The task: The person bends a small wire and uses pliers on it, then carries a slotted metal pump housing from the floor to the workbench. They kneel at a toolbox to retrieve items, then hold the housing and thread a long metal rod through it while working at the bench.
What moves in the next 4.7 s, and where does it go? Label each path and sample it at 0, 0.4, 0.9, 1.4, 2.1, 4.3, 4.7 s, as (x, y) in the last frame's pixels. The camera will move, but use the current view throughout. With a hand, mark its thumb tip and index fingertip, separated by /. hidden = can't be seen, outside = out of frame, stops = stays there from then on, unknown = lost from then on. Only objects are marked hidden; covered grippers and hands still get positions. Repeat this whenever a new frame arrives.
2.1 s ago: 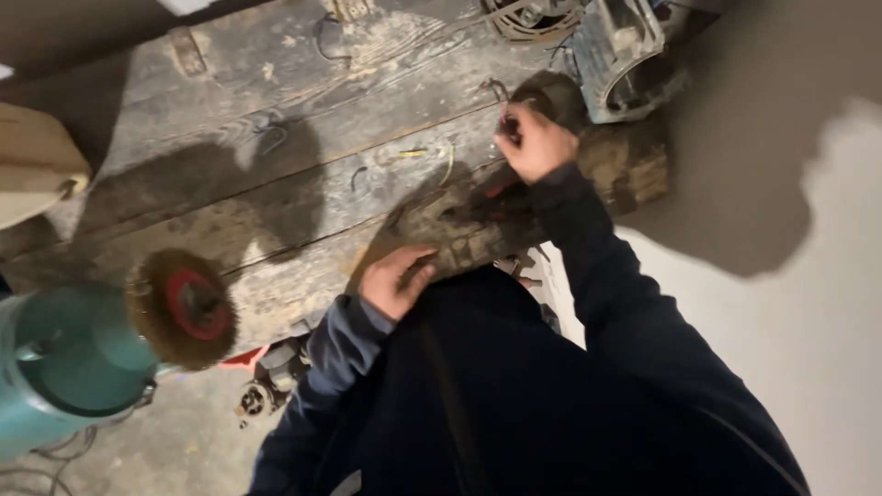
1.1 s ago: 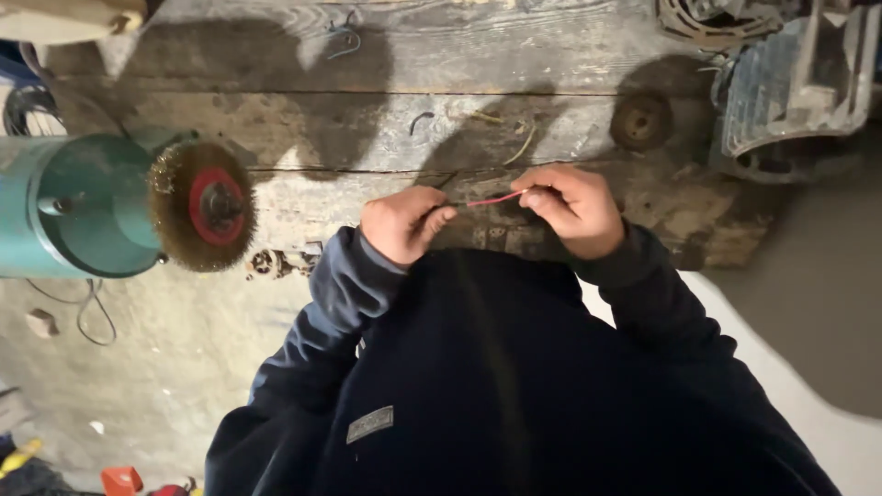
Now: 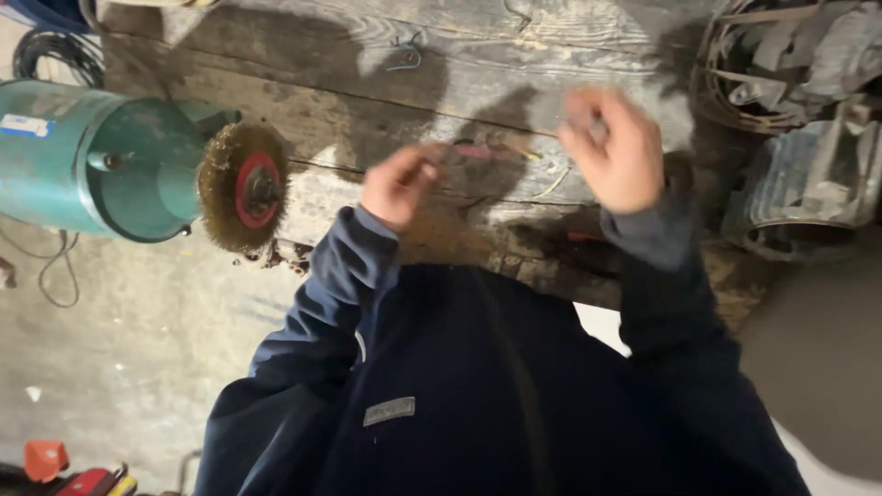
short red wire: (469, 150) (427, 41) (431, 64) (436, 86) (369, 87) hidden hidden
bent blue wire: (404, 58) (415, 72) (428, 89) (441, 104) (384, 94) hidden hidden
pale curved wire: (555, 182) (555, 182) (555, 182) (555, 182) (555, 182) (555, 182) (526, 184)
small electrical connector: (595, 127) (518, 1) hidden hidden hidden hidden hidden
left hand: (431, 172)/(438, 147) (388, 71)/(360, 18) (391, 79)/(406, 38) (436, 108)/(442, 96) (407, 99)/(386, 76) (430, 96)/(432, 76) (452, 217)/(468, 195)
right hand: (562, 125)/(569, 101) (512, 7)/outside (553, 175)/(562, 170) (527, 177)/(544, 176) (473, 218)/(477, 200) (531, 226)/(534, 210) (541, 185)/(545, 181)

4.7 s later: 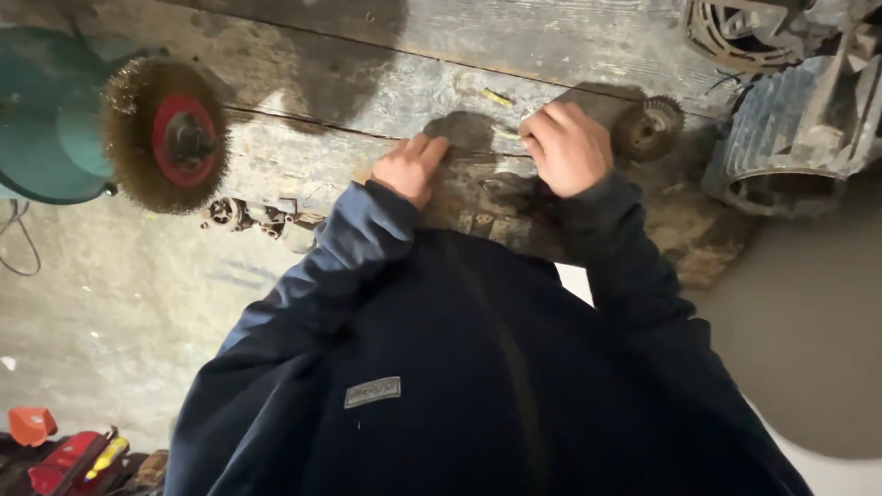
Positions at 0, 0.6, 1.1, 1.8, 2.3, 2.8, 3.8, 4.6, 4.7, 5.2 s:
short yellow wire: (498, 98) (485, 106) (385, 198) (433, 209) (462, 216) (466, 217) (420, 222) hidden hidden hidden
small round wire brush wheel: (646, 130) (646, 130) (646, 130) (646, 130) (662, 137) (631, 103) stops
left hand: (429, 171)/(445, 146) (395, 156)/(410, 131) (376, 181)/(388, 171) (449, 206)/(461, 204) (459, 179)/(483, 202) (459, 178)/(490, 197) (413, 189)/(435, 203) (171, 210)/(181, 212) (130, 196)/(142, 194) (186, 173)/(186, 168)
right hand: (526, 134)/(529, 129) (492, 122)/(500, 113) (378, 217)/(386, 201) (571, 157)/(598, 138) (623, 162)/(694, 136) (611, 145)/(685, 102) (423, 217)/(424, 208) (273, 254)/(278, 239) (269, 258)/(273, 242) (294, 268)/(302, 252)

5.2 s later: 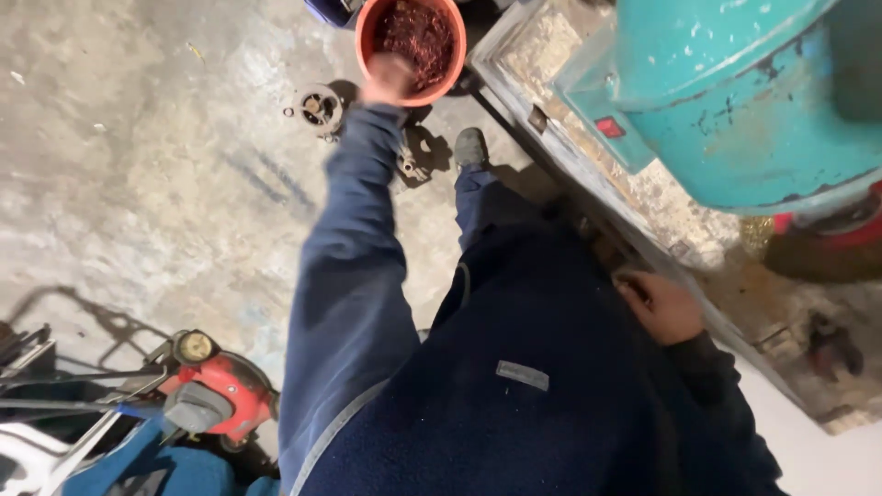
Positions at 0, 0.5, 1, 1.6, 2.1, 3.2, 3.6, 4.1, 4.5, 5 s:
slotted metal pump housing: (318, 107) (318, 107) (318, 107) (318, 107) (318, 107) (340, 112) (201, 135) outside (39, 344) (73, 465)
left hand: (399, 74)/(401, 67) (473, 175)/(467, 167) (495, 267)/(490, 259) (424, 316)/(420, 308) (310, 349)/(316, 345) (131, 318)/(141, 311) (64, 250)/(79, 249) outside (90, 282)/(100, 310) (53, 461)/(116, 450)
right hand: (620, 291)/(621, 276) (620, 301)/(623, 283) (644, 335)/(641, 317) (510, 381)/(504, 364) (361, 346)/(360, 330) (355, 126)/(363, 132) (212, 182)/(231, 181) outside (45, 431)/(41, 421) outside

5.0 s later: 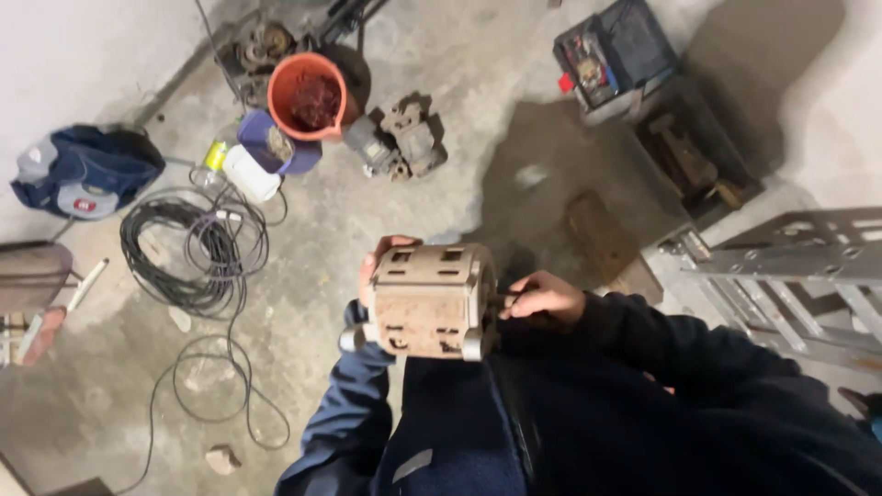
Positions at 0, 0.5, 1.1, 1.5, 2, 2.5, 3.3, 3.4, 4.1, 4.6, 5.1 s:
slotted metal pump housing: (431, 300) (404, 90) outside outside outside outside outside outside outside outside outside
left hand: (364, 252)/(411, 244) (325, 71)/outside outside outside outside outside outside outside outside outside outside
right hand: (516, 313)/(513, 314) (504, 127)/(490, 132) outside outside outside outside outside outside outside outside outside

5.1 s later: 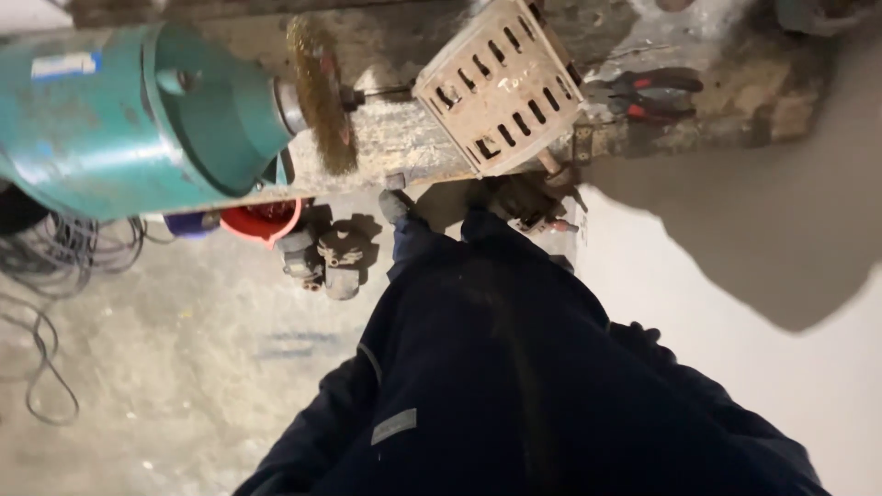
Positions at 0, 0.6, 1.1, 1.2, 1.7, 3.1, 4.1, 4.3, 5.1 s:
left hand: (403, 299)/(401, 282) (430, 340)/(429, 325) (410, 315)/(411, 306) (401, 315)/(402, 306) (363, 323)/(363, 313) (379, 301)/(379, 292) (375, 286)/(375, 278) (372, 287)/(371, 279) (369, 278)/(370, 271)
right hand: (558, 261)/(559, 253) (599, 291)/(596, 278) (572, 282)/(570, 268) (565, 279)/(563, 265) (543, 255)/(539, 241) (577, 300)/(579, 301) (707, 268)/(693, 248) (742, 267)/(694, 234) (568, 275)/(574, 262)

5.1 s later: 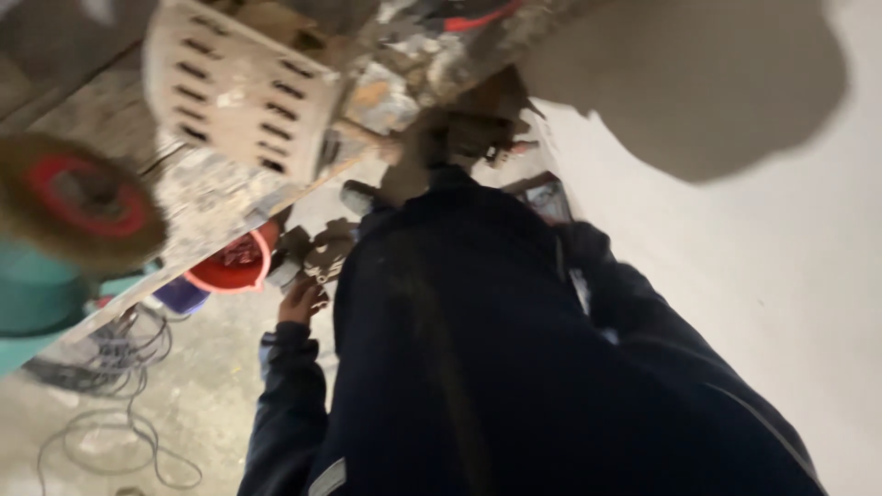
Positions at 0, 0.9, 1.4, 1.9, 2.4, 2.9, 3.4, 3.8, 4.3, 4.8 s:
left hand: (315, 287)/(316, 278) (321, 288)/(320, 280) (370, 328)/(367, 318) (365, 316)/(366, 307) (336, 299)/(336, 292) (425, 297)/(426, 289) (442, 392)/(442, 383) (474, 430)/(472, 416) (503, 481)/(495, 478) (479, 361)/(476, 352)
right hand: (515, 197)/(519, 179) (518, 195)/(518, 187) (504, 185)/(502, 172) (490, 201)/(485, 183) (533, 334)/(532, 315) (501, 420)/(501, 409) (483, 433)/(474, 437) (525, 487)/(519, 495) (565, 381)/(567, 381) (533, 249)/(536, 241)

